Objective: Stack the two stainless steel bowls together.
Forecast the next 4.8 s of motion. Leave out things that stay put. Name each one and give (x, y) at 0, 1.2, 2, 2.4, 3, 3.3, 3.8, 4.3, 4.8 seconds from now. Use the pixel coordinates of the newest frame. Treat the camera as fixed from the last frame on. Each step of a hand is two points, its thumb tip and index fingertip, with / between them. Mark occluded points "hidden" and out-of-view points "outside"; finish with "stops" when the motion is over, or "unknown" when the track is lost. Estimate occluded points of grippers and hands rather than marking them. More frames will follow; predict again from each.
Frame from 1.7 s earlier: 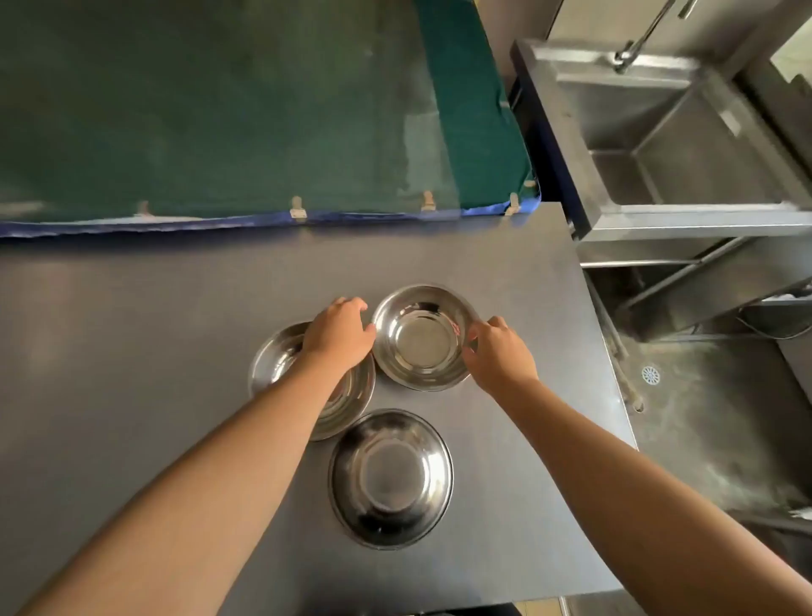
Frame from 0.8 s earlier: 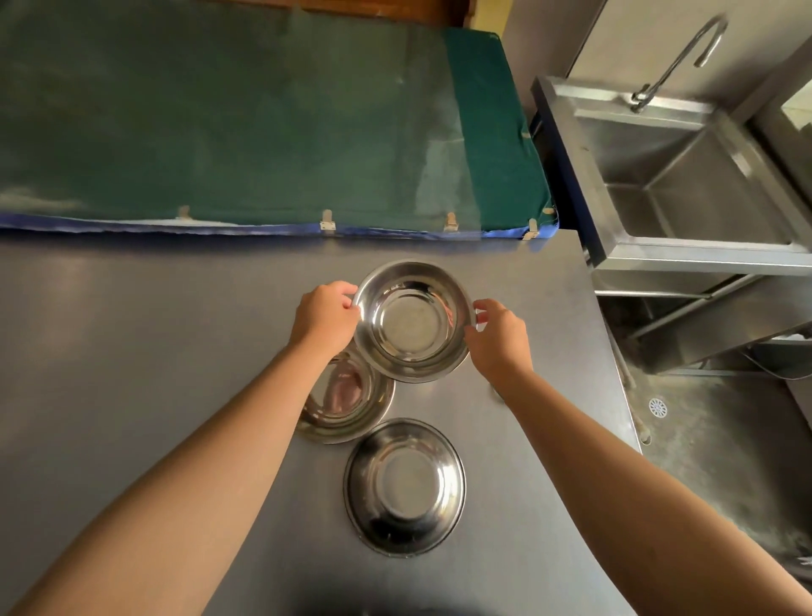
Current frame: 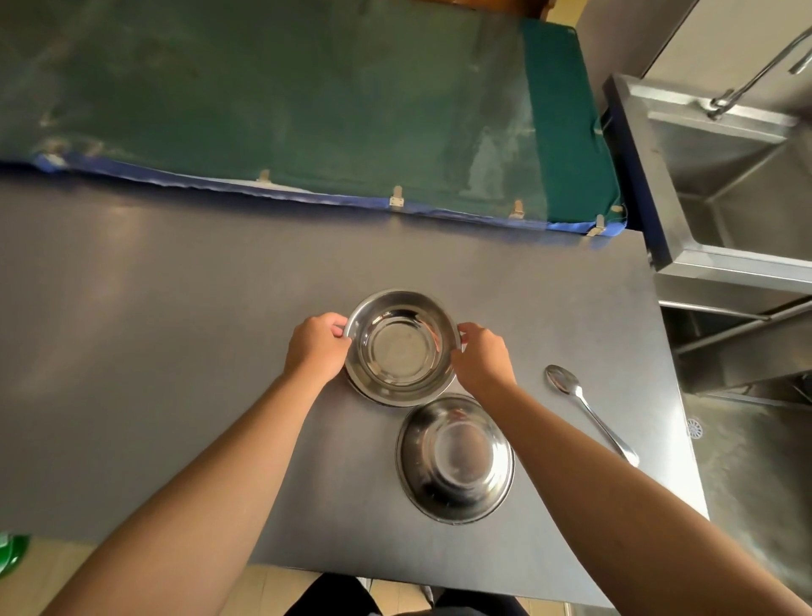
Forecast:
stainless steel bowl: (402, 345) (406, 377) (406, 377) (406, 377) (406, 377) (406, 377) hidden hidden hidden
stainless steel bowl: (454, 458) (454, 458) (459, 459) (511, 441) (520, 373) (438, 342) (398, 348) (398, 351) (403, 356)
left hand: (344, 341)/(352, 329) (398, 432)/(393, 436) (419, 445)/(421, 445) (460, 415)/(462, 431) (454, 356)/(453, 341) (377, 332)/(381, 320) (336, 346)/(339, 332) (343, 348)/(340, 326) (353, 338)/(360, 320)
right hand: (462, 352)/(457, 334) (501, 432)/(505, 421) (522, 475)/(517, 477) (584, 446)/(571, 442) (604, 407)/(589, 390) (508, 368)/(506, 352) (455, 362)/(455, 344) (452, 364)/(460, 346) (457, 376)/(456, 357)

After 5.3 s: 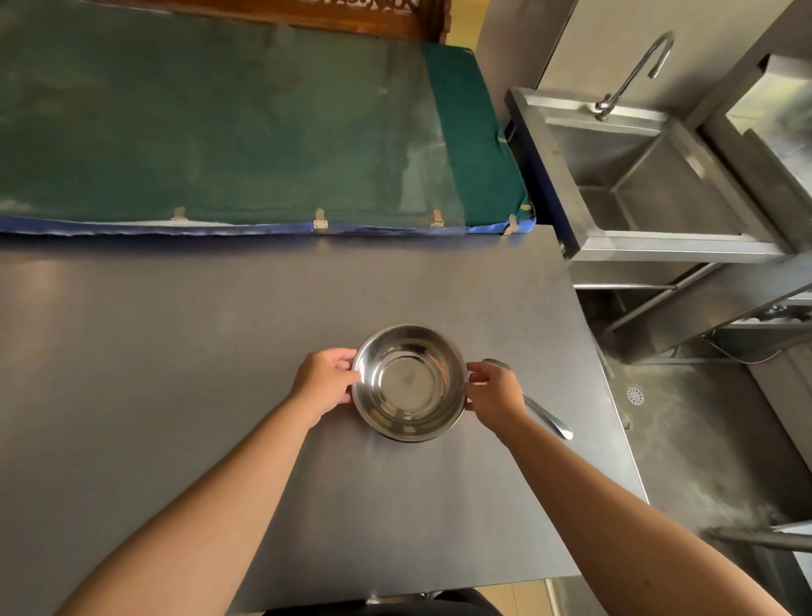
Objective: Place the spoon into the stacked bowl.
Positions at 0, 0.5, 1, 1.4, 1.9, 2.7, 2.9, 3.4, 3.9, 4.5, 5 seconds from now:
stainless steel bowl: (409, 382) (444, 402) (444, 402) (444, 403) (444, 403) (441, 402) (440, 402) (444, 403) (453, 403) (639, 476) outside
metal spoon: (530, 404) (530, 404) (522, 387) (526, 393) (489, 380) (455, 408) (461, 410) (474, 416) stops
left hand: (359, 375)/(362, 353) (397, 400)/(393, 380) (396, 402)/(389, 382) (395, 407)/(386, 385) (393, 408)/(386, 387) (394, 405)/(382, 385) (393, 406)/(379, 382) (394, 413)/(385, 390) (402, 402)/(396, 378) (568, 419)/(577, 396) outside
right hand: (466, 392)/(456, 376) (497, 398)/(492, 386) (524, 391)/(524, 388) (547, 401)/(539, 401) (495, 380)/(496, 381) (460, 403)/(460, 401) (469, 397)/(463, 386) (499, 397)/(498, 381) (514, 414)/(509, 405) (734, 549)/(731, 528) outside

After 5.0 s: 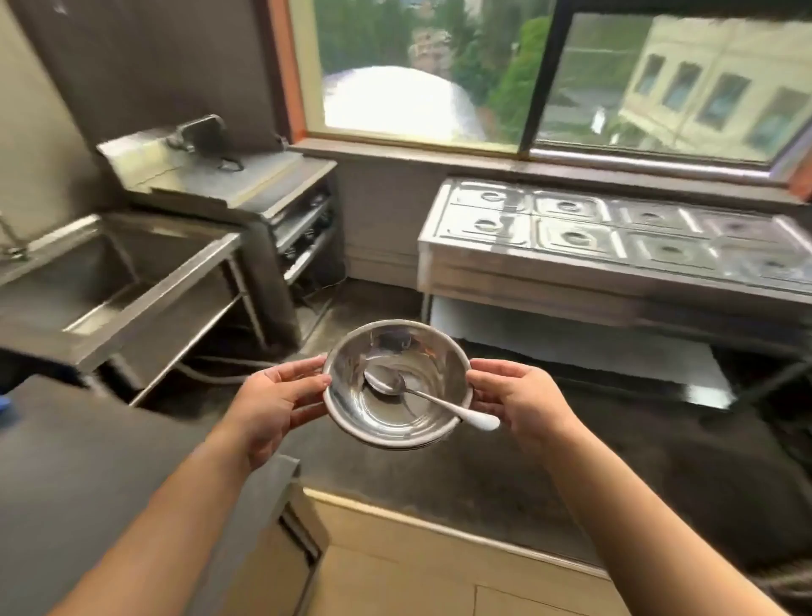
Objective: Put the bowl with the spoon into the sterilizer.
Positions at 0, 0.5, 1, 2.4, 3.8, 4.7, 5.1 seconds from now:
stainless steel bowl: (397, 382) (676, 339) outside outside outside outside outside
metal spoon: (429, 398) (429, 398) (429, 398) (429, 398) (429, 398) (429, 398) outside
left hand: (327, 382)/(330, 366) (622, 314)/(621, 303) (776, 262)/(780, 258) outside outside outside outside
right hand: (466, 379)/(465, 370) (766, 358)/(764, 353) outside outside outside outside outside

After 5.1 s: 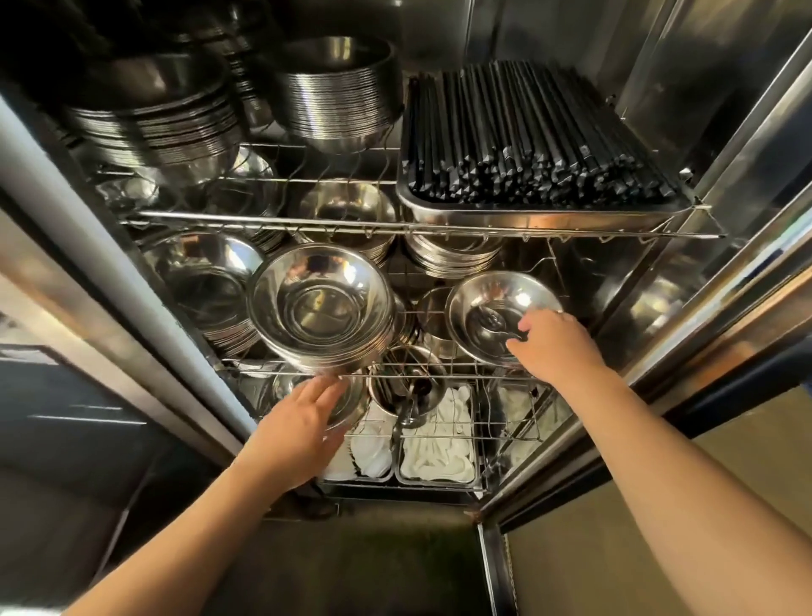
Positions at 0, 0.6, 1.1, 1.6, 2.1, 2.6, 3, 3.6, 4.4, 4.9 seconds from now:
stainless steel bowl: (502, 318) (502, 318) (502, 318) (502, 318) (502, 318) (502, 318) (502, 318) (502, 318) (490, 322) (469, 325)
metal spoon: (507, 331) (508, 345) (482, 387) (445, 430) (423, 419) (416, 417) hidden hidden hidden hidden
left hand: (349, 425)/(346, 379) (387, 430)/(383, 371) (387, 436)/(381, 368) (384, 434)/(380, 368) (383, 431)/(377, 367) (383, 429)/(378, 367) (391, 419)/(379, 364) (480, 375)/(467, 320) (491, 373)/(458, 301) (465, 376)/(427, 319)
right hand: (512, 335)/(522, 329) (533, 347)/(533, 349) (496, 397)/(490, 398) (452, 435)/(450, 441) (436, 421)/(435, 427) (424, 414)/(431, 414) (429, 404)/(435, 406) (516, 375)/(535, 334) (499, 382)/(521, 329) (472, 385)/(508, 324)

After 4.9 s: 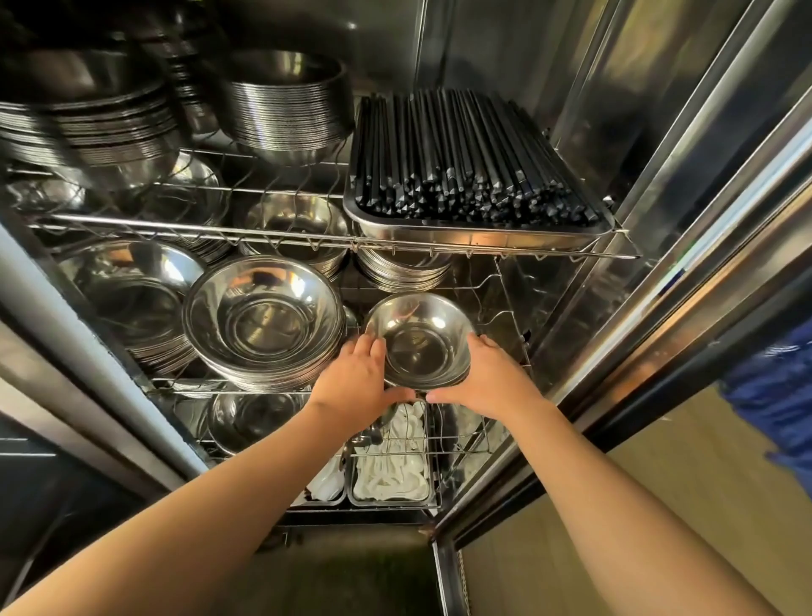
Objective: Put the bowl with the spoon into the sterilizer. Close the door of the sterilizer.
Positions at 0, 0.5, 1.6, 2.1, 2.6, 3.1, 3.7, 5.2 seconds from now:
left hand: (416, 389)/(378, 333) (405, 380)/(375, 356) (383, 407)/(383, 387) (383, 392)/(374, 370) (462, 459)/(452, 422) unknown
right hand: (422, 398)/(457, 338) (475, 331)/(471, 347) (472, 324)/(462, 333) (455, 333)/(460, 335) (564, 456)/(584, 466) unknown

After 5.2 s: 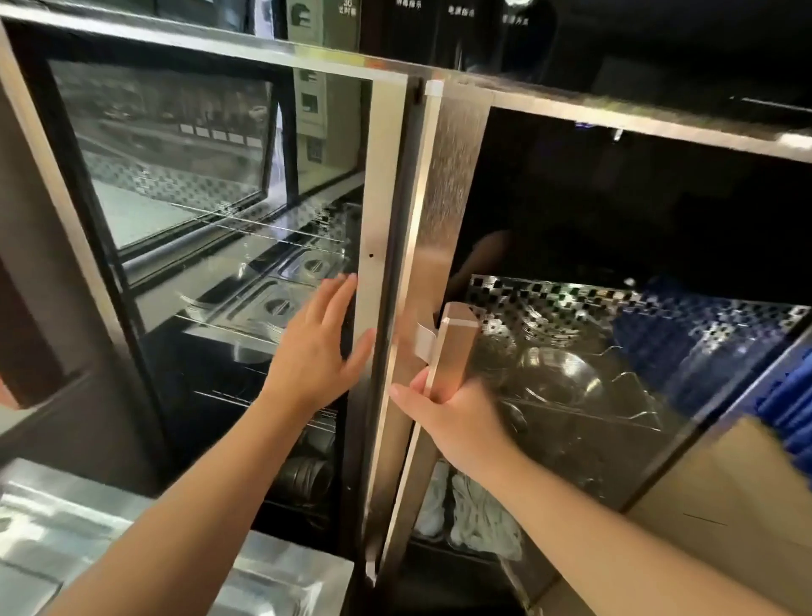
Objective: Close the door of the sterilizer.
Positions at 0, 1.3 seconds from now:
glass sterilizer door with steel frame: (596, 356) (535, 316)
left hand: (373, 329)/(350, 274) (372, 298)/(332, 253)
right hand: (391, 392)/(415, 414) (398, 308)/(401, 298)

